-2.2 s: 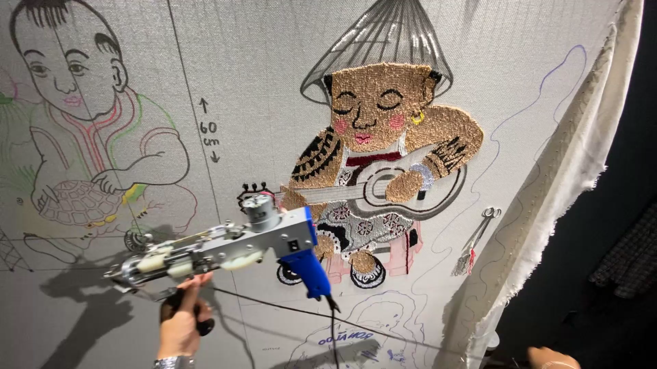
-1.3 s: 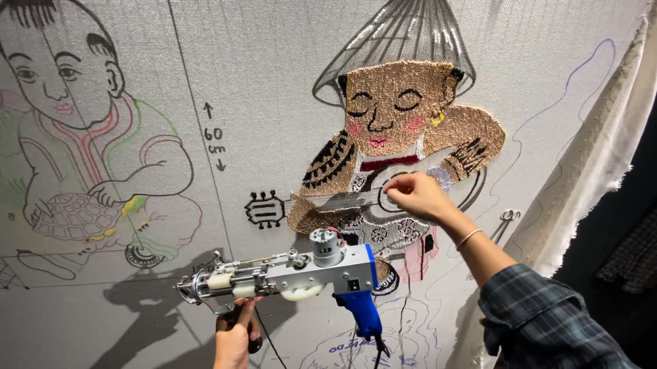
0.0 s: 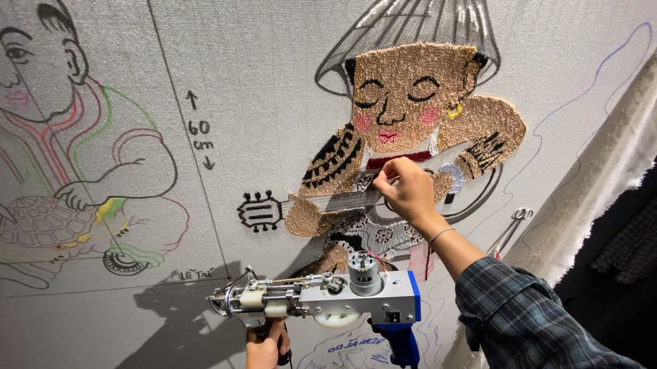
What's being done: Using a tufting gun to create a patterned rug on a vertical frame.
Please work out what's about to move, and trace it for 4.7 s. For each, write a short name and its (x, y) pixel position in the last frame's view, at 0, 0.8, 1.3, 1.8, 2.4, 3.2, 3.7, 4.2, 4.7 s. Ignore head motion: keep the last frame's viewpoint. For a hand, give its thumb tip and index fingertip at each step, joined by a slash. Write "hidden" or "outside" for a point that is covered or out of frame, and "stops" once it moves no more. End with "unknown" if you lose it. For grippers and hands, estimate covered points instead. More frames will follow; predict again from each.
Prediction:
tufting gun with blue handle: (331, 299) (334, 301) (336, 302) (339, 306) (338, 306) (341, 306) (342, 307) stops
left hand: (283, 315)/(284, 314) (286, 317)/(287, 319) (288, 317)/(289, 319) (290, 324)/(290, 319) (290, 324)/(289, 320) (293, 324)/(295, 321) (294, 327)/(294, 320) (295, 328)/(298, 324) (297, 329)/(299, 326)

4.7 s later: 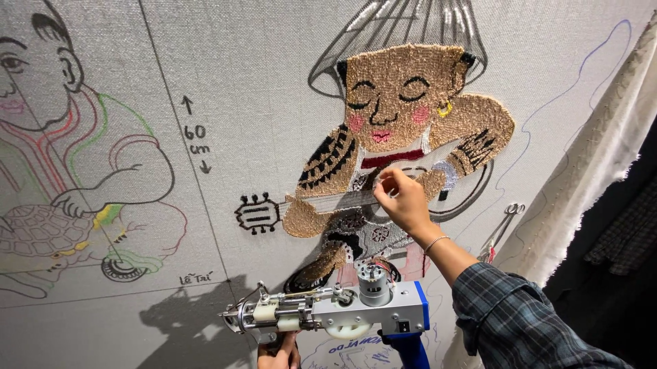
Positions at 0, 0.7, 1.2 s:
right hand: (376, 187)/(381, 183) (379, 201)/(376, 180) (378, 201)/(380, 172)

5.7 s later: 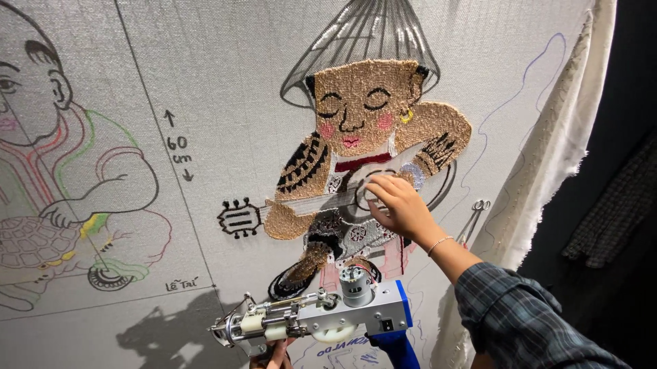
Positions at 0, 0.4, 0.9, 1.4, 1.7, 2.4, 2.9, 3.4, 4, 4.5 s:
tufting gun with blue handle: hidden (342, 295) (406, 277) (447, 277) (461, 281) (462, 252) (455, 228) (446, 223) (442, 217) (428, 208)
dark yarn strand: hidden hidden (344, 356) (365, 336) (376, 335) (385, 304) (388, 292) (381, 289) (378, 288) (375, 283)
right hand: (369, 206)/(366, 185) (442, 257)/(403, 273) (449, 316)/(436, 314) (483, 321)/(467, 323) (497, 331)/(479, 329) (478, 298)/(465, 296) (465, 269)/(449, 269) (454, 258)/(441, 262) (448, 250)/(432, 252) (428, 237)/(414, 242)

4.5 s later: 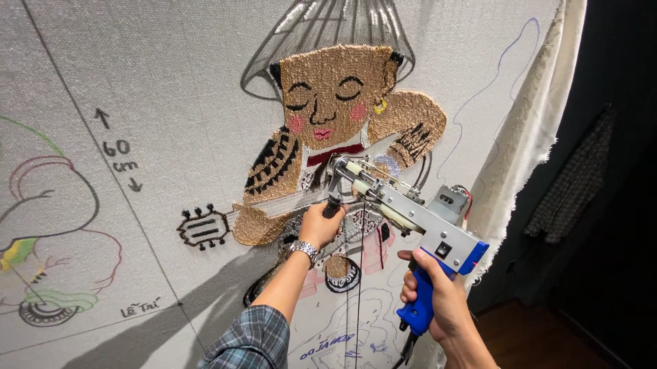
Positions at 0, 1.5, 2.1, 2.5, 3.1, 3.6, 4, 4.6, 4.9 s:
tufting gun with blue handle: (413, 216) (399, 214) (398, 217) (398, 217) (399, 218) (399, 219) (398, 219) (404, 220) (412, 226)
dark yarn strand: (359, 299) (357, 298) (358, 293) (358, 291) (358, 291) (352, 299) (345, 301) (358, 295) (377, 290)
left hand: (348, 207)/(342, 219) (335, 203)/(324, 211) (332, 205)/(320, 210) (332, 204)/(319, 211) (330, 202)/(321, 205) (329, 201)/(318, 205) (329, 202)/(318, 202) (332, 200)/(324, 201) (341, 210)/(334, 211)
right hand: (418, 252)/(401, 256) (407, 251)/(389, 265) (408, 251)/(385, 264) (408, 250)/(387, 264) (410, 251)/(387, 263) (412, 250)/(390, 262) (415, 250)/(393, 261) (423, 252)/(398, 262) (431, 260)/(405, 262)

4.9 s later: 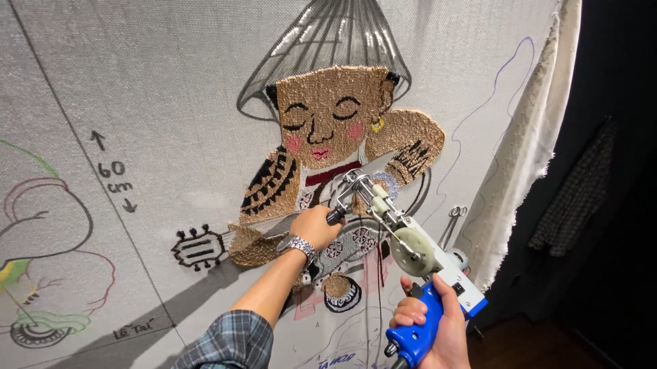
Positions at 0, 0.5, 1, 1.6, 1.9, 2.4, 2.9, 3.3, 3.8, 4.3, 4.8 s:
tufting gun with blue handle: (414, 242) (454, 254) (464, 260) (473, 258) (473, 257) (474, 255) (465, 256) (470, 258) (469, 258) (465, 257) (461, 256)
dark yarn strand: (379, 307) (407, 305) (412, 298) stops
left hand: (342, 225)/(335, 225) (386, 244)/(384, 234) (379, 229)/(381, 212) (372, 184)/(373, 188) (355, 177)/(349, 172) (357, 183)/(354, 181) (354, 177)/(348, 174) (366, 208)/(358, 206) (342, 181)/(333, 175) (336, 183)/(333, 183) (350, 219)/(347, 217)
right hand: (433, 277)/(406, 279) (465, 325)/(441, 305) (478, 332)/(454, 310) (487, 332)/(464, 309) (487, 333)/(464, 308) (488, 329)/(465, 307) (481, 332)/(459, 308) (485, 332)/(464, 309) (484, 334)/(462, 309) (483, 332)/(461, 308) (480, 332)/(457, 308)

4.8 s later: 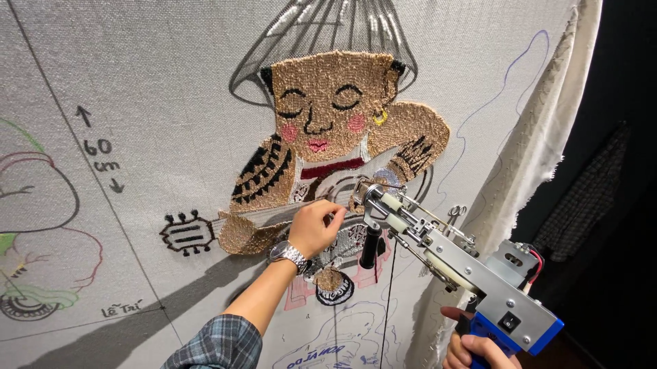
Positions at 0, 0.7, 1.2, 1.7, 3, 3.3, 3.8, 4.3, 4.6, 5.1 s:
tufting gun with blue handle: (457, 260) (444, 252) (434, 243) (432, 245) (431, 238) (422, 234) (397, 227) (393, 228) (391, 226) (386, 228)
dark yarn strand: (389, 302) (362, 306) (355, 304) (358, 303) (353, 303) (353, 298) (345, 299) (343, 304) (346, 303) (350, 294)
left hand: (345, 215)/(343, 212) (379, 240)/(376, 241) (370, 244)/(364, 244) (374, 242)/(372, 239) (370, 244)/(364, 245) (368, 240)/(361, 241) (346, 217)/(332, 224) (330, 209)/(321, 217) (325, 209)/(316, 213) (314, 213)/(309, 210)
right hand: (470, 340)/(449, 314) (456, 327)/(435, 300) (443, 316)/(424, 294) (443, 315)/(425, 295) (440, 306)/(423, 290) (432, 300)/(415, 285) (393, 282)/(383, 276) (385, 282)/(375, 281) (385, 281)/(372, 278) (375, 282)/(365, 279)

